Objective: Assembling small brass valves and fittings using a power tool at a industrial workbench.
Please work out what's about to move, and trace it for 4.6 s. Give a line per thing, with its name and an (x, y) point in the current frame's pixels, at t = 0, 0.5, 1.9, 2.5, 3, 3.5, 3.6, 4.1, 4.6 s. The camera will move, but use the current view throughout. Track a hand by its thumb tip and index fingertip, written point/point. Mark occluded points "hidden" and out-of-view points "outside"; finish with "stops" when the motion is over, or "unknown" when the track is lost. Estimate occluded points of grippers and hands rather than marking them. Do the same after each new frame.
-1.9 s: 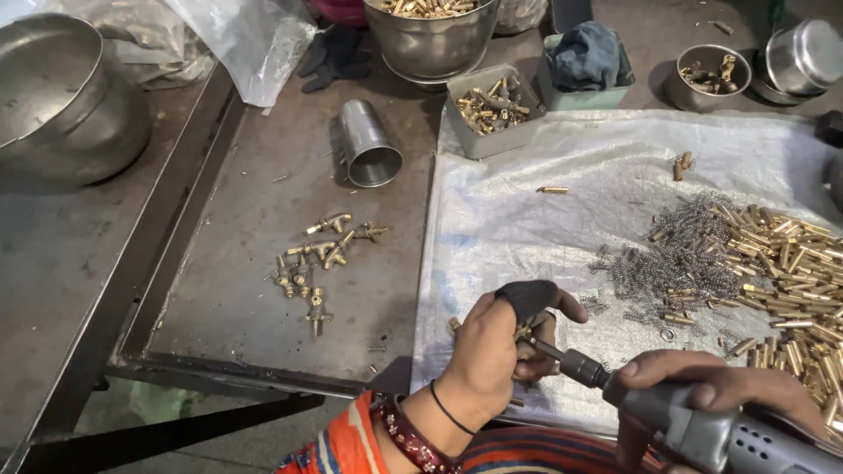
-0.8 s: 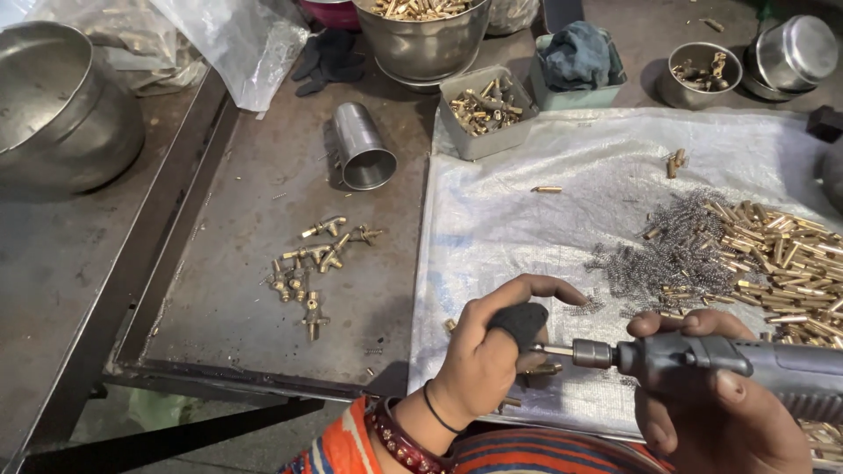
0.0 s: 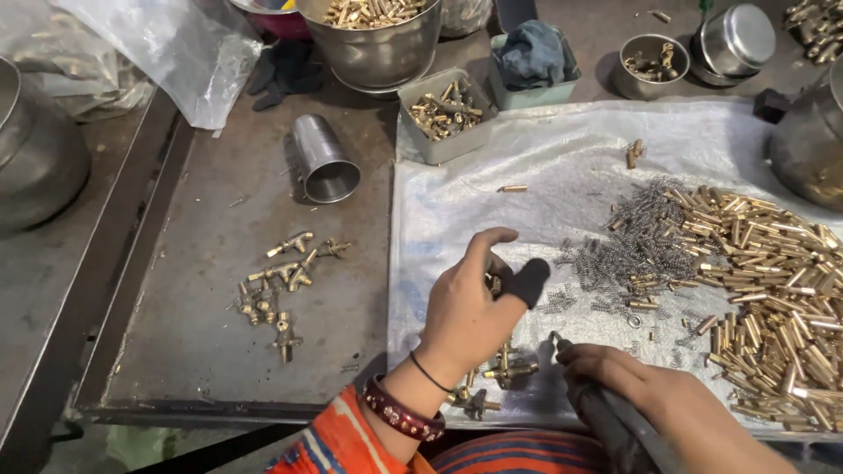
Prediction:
brass valve: (495, 283) (513, 322) (518, 311) (531, 334) (540, 360) (490, 328) (488, 327) (498, 327) (514, 332)
small brass pin: hidden (514, 302) (466, 198) stops
small brass pin: hidden hidden (634, 281) (544, 319) hidden hidden hidden hidden hidden
left hand: (534, 272)/(513, 234) (494, 245)/(545, 292) (515, 337)/(551, 303) (530, 363)/(552, 342) (543, 334)/(555, 354) (490, 280)/(509, 332) (485, 281)/(502, 328) (492, 285)/(512, 332) (500, 314)/(515, 335)
right hand: (613, 412)/(577, 361) (545, 314)/(525, 288) (650, 271)/(640, 255) (563, 309)/(543, 310) (555, 360)/(552, 348) (706, 320)/(708, 306) (700, 322)/(695, 305) (616, 326)/(606, 309) (531, 346)/(522, 328)

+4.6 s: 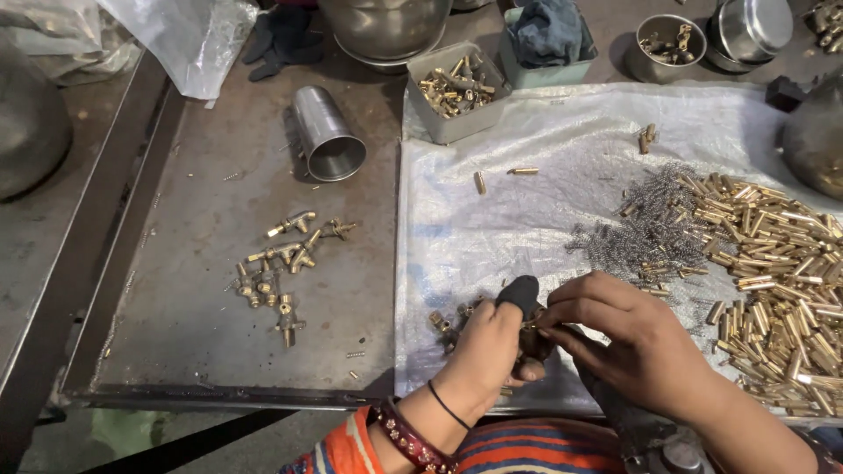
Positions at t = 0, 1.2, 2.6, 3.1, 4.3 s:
grey power screwdriver: (643, 424) (640, 409) hidden (715, 389) (689, 433)
brass valve: (532, 324) (518, 335) (618, 373) (504, 328) (508, 351)
left hand: (518, 305)/(533, 327) (520, 296)/(531, 306) (657, 407)/(672, 356) (503, 278)/(545, 308) (511, 318)/(563, 311)
right hand: (558, 340)/(549, 322) (608, 400)/(618, 350) unknown

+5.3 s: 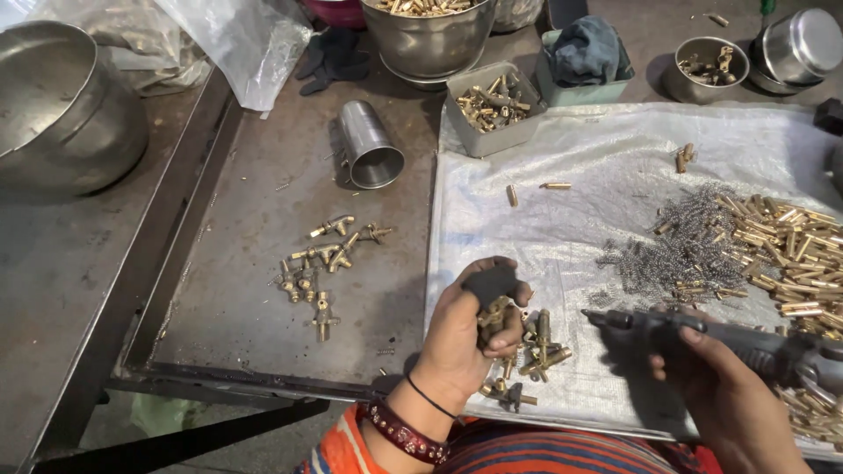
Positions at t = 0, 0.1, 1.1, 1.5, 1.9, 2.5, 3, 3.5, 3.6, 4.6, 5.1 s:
grey power screwdriver: (724, 345) (724, 345) (714, 360) stops
brass valve: (494, 316) (499, 322) (584, 327) (583, 328) (578, 331) (572, 339) (579, 352) (571, 350) (577, 348) (564, 338) (445, 303)
left hand: (486, 278)/(508, 269) (500, 284)/(517, 276) (546, 354)/(579, 323) (541, 369)/(582, 313) (538, 368)/(579, 306) (531, 373)/(566, 303) (536, 371)/(566, 344) (543, 350)/(556, 366) (551, 351)/(573, 356) (536, 371)/(566, 302) (397, 302)/(394, 263)
right hand: (694, 336)/(681, 319) (702, 347)/(678, 348) (608, 317)/(603, 349) (609, 311)/(616, 348) (613, 316)/(605, 351) (609, 330)/(602, 366) (600, 356)/(597, 379) (589, 370)/(591, 349) (593, 362)/(594, 353) (603, 323)/(601, 361) (618, 320)/(601, 338)

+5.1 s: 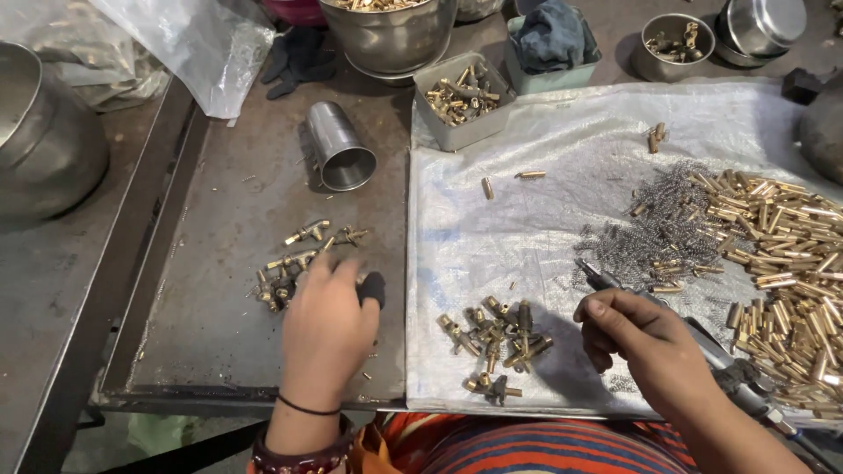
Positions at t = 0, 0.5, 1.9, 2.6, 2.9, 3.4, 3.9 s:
grey power screwdriver: (695, 342) (695, 342) (678, 335) stops
brass valve: (420, 301) (322, 279) stops
brass valve: (498, 311) hidden (481, 300) (538, 344) (526, 332) (472, 327) hidden
brass valve: (523, 323) (523, 323) (523, 323) (523, 323) (523, 323) (536, 294) (520, 312)
left hand: (374, 304)/(369, 266) (495, 317)/(503, 311) (478, 321)/(488, 297) (523, 364)/(549, 355) (502, 350)/(521, 330) (501, 328)/(503, 292) (496, 321)/(514, 280)
right hand: (595, 305)/(580, 325) (582, 337)/(574, 341) (634, 336)/(654, 294) (570, 342)/(578, 373) (576, 316)/(578, 351) (540, 313)/(535, 284) (549, 314)/(544, 325)

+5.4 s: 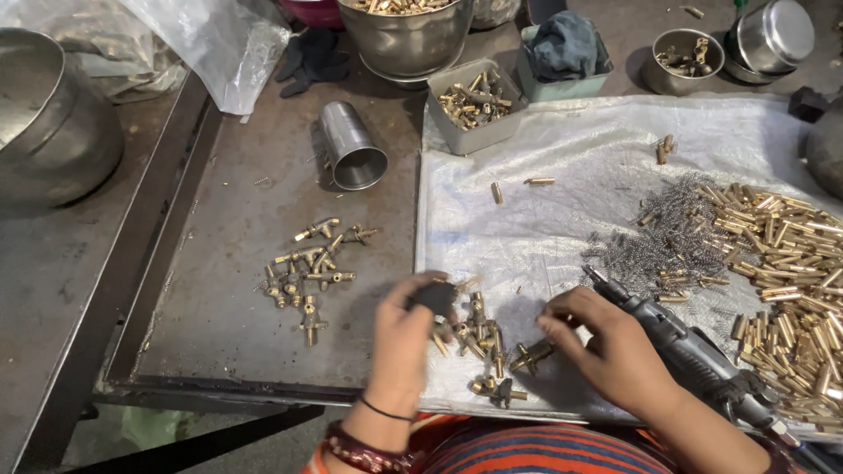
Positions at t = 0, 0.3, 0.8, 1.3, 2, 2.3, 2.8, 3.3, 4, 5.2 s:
brass valve: (441, 329) (401, 313) (329, 285) stops
brass valve: (458, 290) (366, 265) (356, 265) stops
brass valve: (532, 355) (530, 360) (544, 307) (536, 316) (556, 317) (545, 308) (409, 302) (435, 310) (471, 320) (470, 320)
brass valve: (478, 316) (478, 316) (478, 316) hidden hidden hidden (481, 319) (497, 280) (510, 298) (518, 295)
left hand: (440, 300)/(449, 282) (365, 282)/(370, 254) (521, 347)/(527, 299) (509, 346)/(541, 300) (526, 329)/(553, 306) (527, 326)/(542, 289) (390, 258)/(413, 275) (447, 293)/(455, 275) (495, 320)/(503, 280) (505, 315)/(514, 292)
right hand: (554, 319)/(549, 320) (535, 379)/(516, 338) (559, 324)/(561, 305) (567, 313)/(554, 341) (575, 311)/(577, 323) (579, 295)/(571, 334) (486, 332)/(474, 303) (506, 294)/(496, 272) (531, 283)/(533, 319) (543, 281)/(552, 309)

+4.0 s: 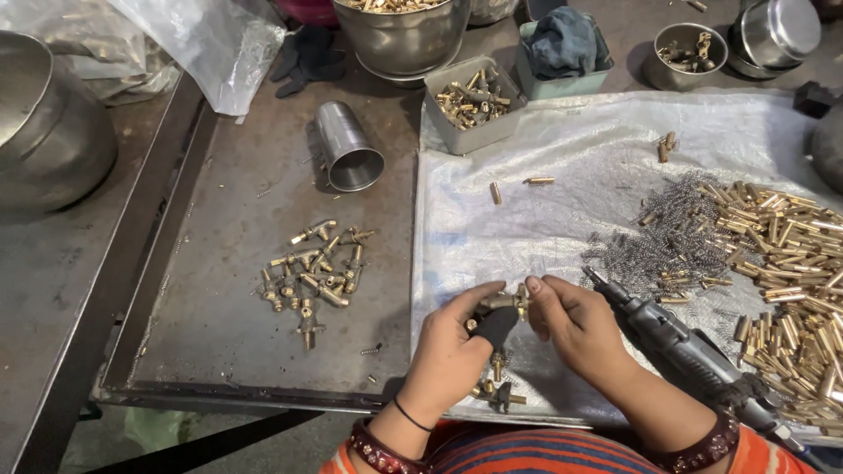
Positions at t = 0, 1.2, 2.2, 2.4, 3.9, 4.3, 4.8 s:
brass valve: (472, 324) (471, 325) (482, 329) hidden hidden hidden (454, 324)
brass valve: (511, 303) (519, 299) (532, 303) (535, 311) (572, 248) stops
brass valve: hidden hidden hidden hidden (494, 299) (512, 306) (505, 300)
left hand: (495, 325)/(504, 284) (506, 319)/(515, 296) (511, 318)/(512, 283) (512, 319)/(522, 312) (476, 317)/(487, 281) (485, 316)/(500, 313) (499, 314)/(499, 282)
right hand: (532, 287)/(534, 323) (544, 285)/(553, 313) (555, 286)/(548, 319) (555, 288)/(554, 311) (516, 296)/(520, 319) (533, 292)/(538, 313) (530, 286)/(535, 319)

